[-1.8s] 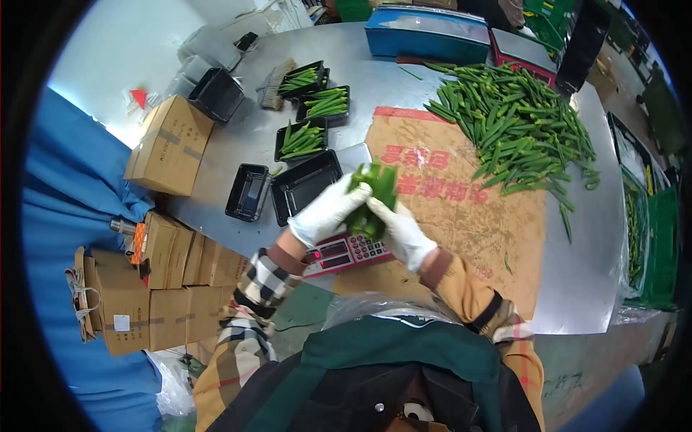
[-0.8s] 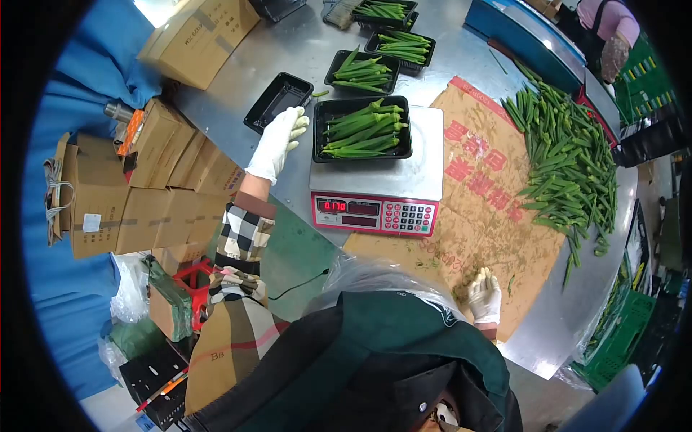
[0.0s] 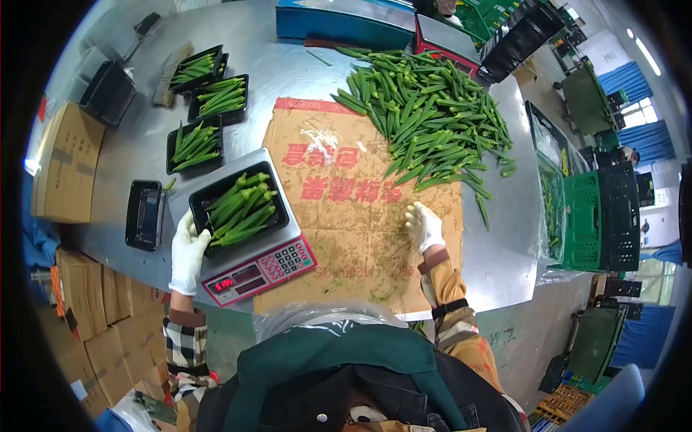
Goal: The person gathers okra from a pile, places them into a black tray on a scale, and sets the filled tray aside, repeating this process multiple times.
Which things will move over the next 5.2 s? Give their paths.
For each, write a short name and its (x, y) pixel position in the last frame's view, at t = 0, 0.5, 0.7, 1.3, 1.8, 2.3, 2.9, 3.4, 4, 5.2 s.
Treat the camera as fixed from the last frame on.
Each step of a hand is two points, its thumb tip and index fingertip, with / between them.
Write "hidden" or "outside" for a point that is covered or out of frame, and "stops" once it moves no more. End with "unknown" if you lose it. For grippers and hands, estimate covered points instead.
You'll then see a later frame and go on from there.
black plastic tray: (239, 207) (253, 210) (254, 212) (253, 214) (246, 200) (186, 147) stops
black plastic tray: (145, 215) (145, 215) (145, 215) (145, 215) (145, 215) (145, 215) (148, 213) (145, 210) (251, 219) (234, 214)
bunch of green okra: (241, 208) (254, 213) (254, 213) (255, 212) (249, 200) (186, 145) stops
green okra pod: hidden (437, 182) (418, 197) (250, 234) (230, 223) hidden hidden hidden hidden hidden
left hand: (205, 234)/(195, 206) (219, 233)/(209, 207) (219, 231)/(210, 208) (218, 240)/(208, 219) (208, 220)/(213, 221) (164, 164)/(164, 163) (160, 222)/(161, 218) (130, 216)/(126, 215) (284, 205)/(280, 169) (440, 156)/(423, 141)
right hand: (418, 204)/(414, 203) (426, 190)/(428, 188) (416, 211)/(410, 196) (313, 221)/(295, 207) (349, 262)/(345, 256) (351, 253)/(348, 248) (344, 261)/(341, 254) (359, 265)/(357, 258) (421, 236)/(423, 225) (450, 166)/(435, 161)

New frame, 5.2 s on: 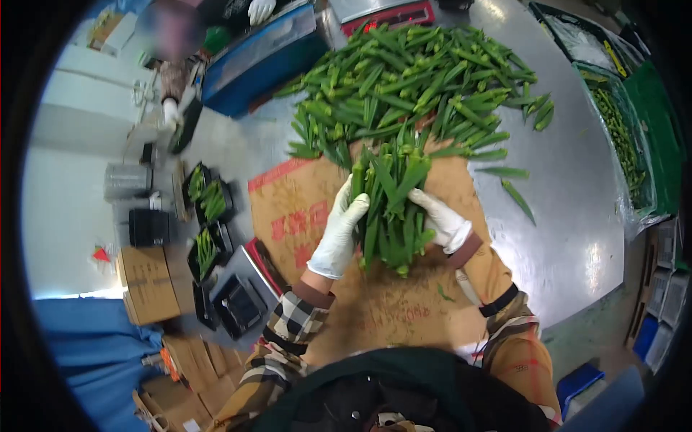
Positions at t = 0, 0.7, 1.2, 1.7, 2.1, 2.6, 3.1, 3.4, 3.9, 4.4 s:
large bunch of green okra: (391, 205) (414, 233) (408, 260) (408, 260) (408, 260) (408, 260) hidden hidden hidden hidden
bunch of green okra: hidden hidden hidden hidden hidden (422, 296) (420, 297) (429, 318) (463, 314) (479, 314)
left hand: (368, 197)/(358, 175) (399, 287)/(390, 252) (369, 335)/(361, 309) (334, 333)/(322, 315) (335, 324)/(325, 307) (322, 300)/(322, 287) (347, 300)/(345, 284) (363, 327)/(356, 318) (367, 337)/(365, 330) (360, 328)/(352, 309)
right hand: (408, 190)/(391, 188) (400, 277)/(397, 247) (417, 319)/(416, 295) (360, 230)/(357, 213) (385, 262)/(374, 247) (450, 298)/(446, 288) (421, 301)/(425, 283) (428, 323)/(434, 307) (450, 319)/(461, 309) (468, 323)/(478, 303)

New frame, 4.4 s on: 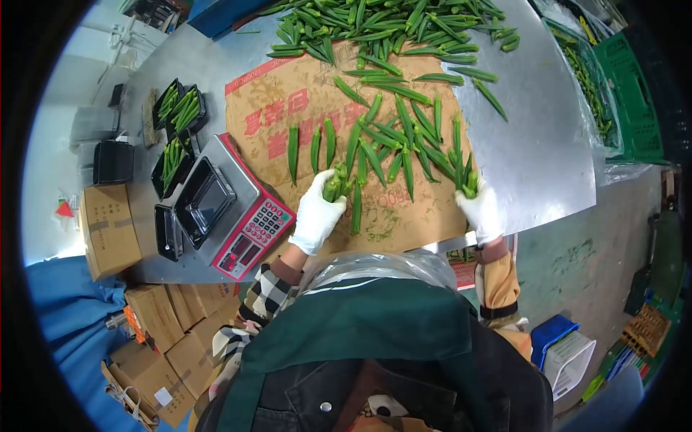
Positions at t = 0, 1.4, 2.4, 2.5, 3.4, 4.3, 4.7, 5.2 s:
bunch of green okra: (336, 185) (352, 200) (255, 209) (200, 209) (181, 219) (181, 219) (181, 219) (185, 212)
bunch of green okra: (468, 181) (440, 198) hidden hidden hidden hidden hidden hidden
left hand: (343, 197)/(334, 175) (363, 202)/(369, 188) (237, 214)/(279, 169) (198, 218)/(219, 173) (181, 209)/(180, 204) (152, 218)/(155, 213) (187, 236)/(185, 232) (211, 217)/(211, 209)
right hand: (457, 194)/(464, 175) (433, 195)/(425, 181) (385, 187)/(357, 186) (391, 190)/(366, 185) (348, 205)/(337, 204) (358, 207)/(354, 202) (342, 182)/(331, 167) (350, 184)/(349, 175)

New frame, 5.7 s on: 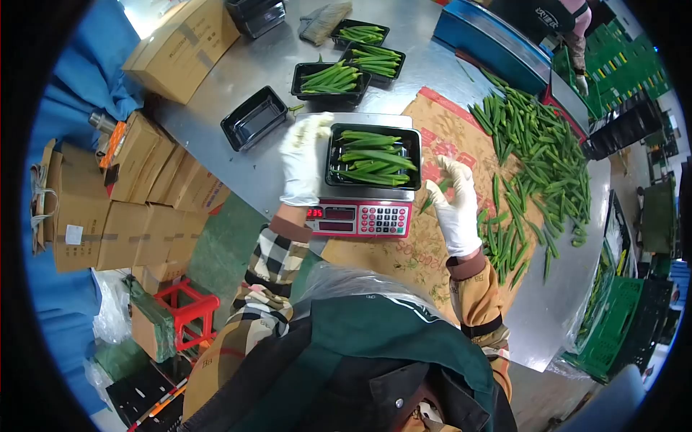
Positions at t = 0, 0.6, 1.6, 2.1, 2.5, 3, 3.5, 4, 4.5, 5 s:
black plastic tray: (330, 81) (330, 81) (330, 81) (330, 81) (330, 81) (330, 81) (334, 76) (372, 50) stops
black plastic tray: (374, 157) (374, 157) (404, 172) (403, 171) (426, 103) (434, 75) stops
bunch of green okra: (331, 79) (331, 79) (331, 79) (331, 79) (331, 79) (331, 79) (337, 76) (373, 50) stops
bunch of green okra: (373, 159) (373, 159) (402, 173) (400, 171) (421, 104) (433, 75) stops
left hand: (316, 121)/(326, 119) (310, 147)/(310, 143) (369, 161)/(361, 160) (366, 162)/(359, 164) (398, 95)/(393, 103) (390, 63)/(388, 69) (327, 76)/(330, 81) (331, 53)/(335, 56) (275, 140)/(275, 139) (251, 135)/(249, 135)
right hand: (427, 186)/(440, 163) (432, 275)/(435, 268) (440, 216)/(452, 220) (436, 193)/(446, 179) (456, 247)/(460, 239) (455, 238)/(458, 230) (446, 228)/(450, 219) (455, 226)/(456, 219) (556, 59)/(556, 56) (535, 232)/(537, 226)

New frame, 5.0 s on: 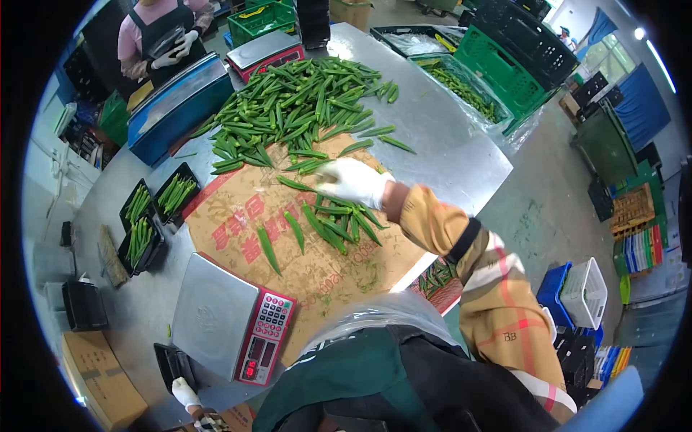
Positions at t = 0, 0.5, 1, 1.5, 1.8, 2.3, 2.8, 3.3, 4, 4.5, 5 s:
black plastic tray: (176, 367) (157, 330) (192, 332) stops
bunch of green okra: hidden hidden (276, 238) (266, 233) (291, 214) (303, 218) (329, 227) (307, 209) (326, 229) (322, 217) (314, 227)
bunch of green okra: hidden hidden (362, 229) (376, 174) (359, 165) (353, 165) (369, 208) (384, 166) (371, 201) (344, 200) hidden
left hand: (182, 375)/(182, 376) (171, 350)/(167, 348) (249, 258)/(236, 243) (274, 237)/(263, 234) (301, 219)/(286, 217) (311, 220)/(305, 212) (333, 229)/(329, 217) (313, 211)/(305, 209) (332, 237)/(319, 233) (329, 206)/(329, 204) (307, 227)/(317, 215)
right hand: (318, 189)/(318, 177) (387, 237)/(387, 235) (366, 237)/(365, 229) (369, 179)/(375, 170) (359, 173)/(362, 162) (353, 174)/(349, 170) (364, 220)/(364, 210) (383, 178)/(390, 170) (382, 210)/(381, 194) (342, 213)/(340, 202) (325, 238)/(322, 204)

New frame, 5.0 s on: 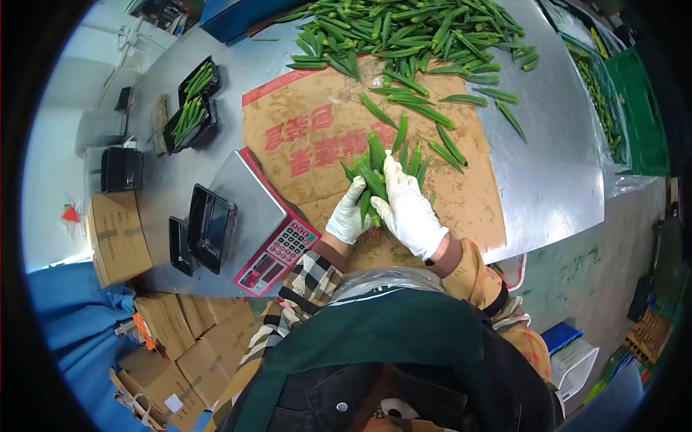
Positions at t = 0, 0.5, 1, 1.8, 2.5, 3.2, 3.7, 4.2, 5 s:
black plastic tray: (211, 227) (211, 227) (211, 227) (211, 227) (211, 227) (211, 227) (204, 197) (208, 156) (208, 156)
bunch of green okra: (371, 181) (345, 210) (186, 242) (196, 237) (196, 237) (196, 237) (202, 196) (208, 153) (208, 153)
green okra pod: hidden (358, 189) (383, 189) (318, 260) (219, 216) (165, 265) (175, 213) (177, 178) (201, 266)
left hand: (362, 180)/(383, 166) (317, 202)/(352, 182) (159, 240)/(191, 193) (314, 276)/(306, 247) (218, 226)/(209, 216) (174, 261)/(175, 260) (186, 218)/(190, 215) (186, 175)/(189, 181) (207, 263)/(206, 257)
right hand: (377, 200)/(393, 159) (368, 209)/(358, 190) (390, 212)/(385, 194) (324, 260)/(319, 254) (327, 252)/(325, 244) (333, 247)/(329, 239) (331, 237)/(327, 230) (346, 219)/(344, 212) (370, 220)/(370, 213)

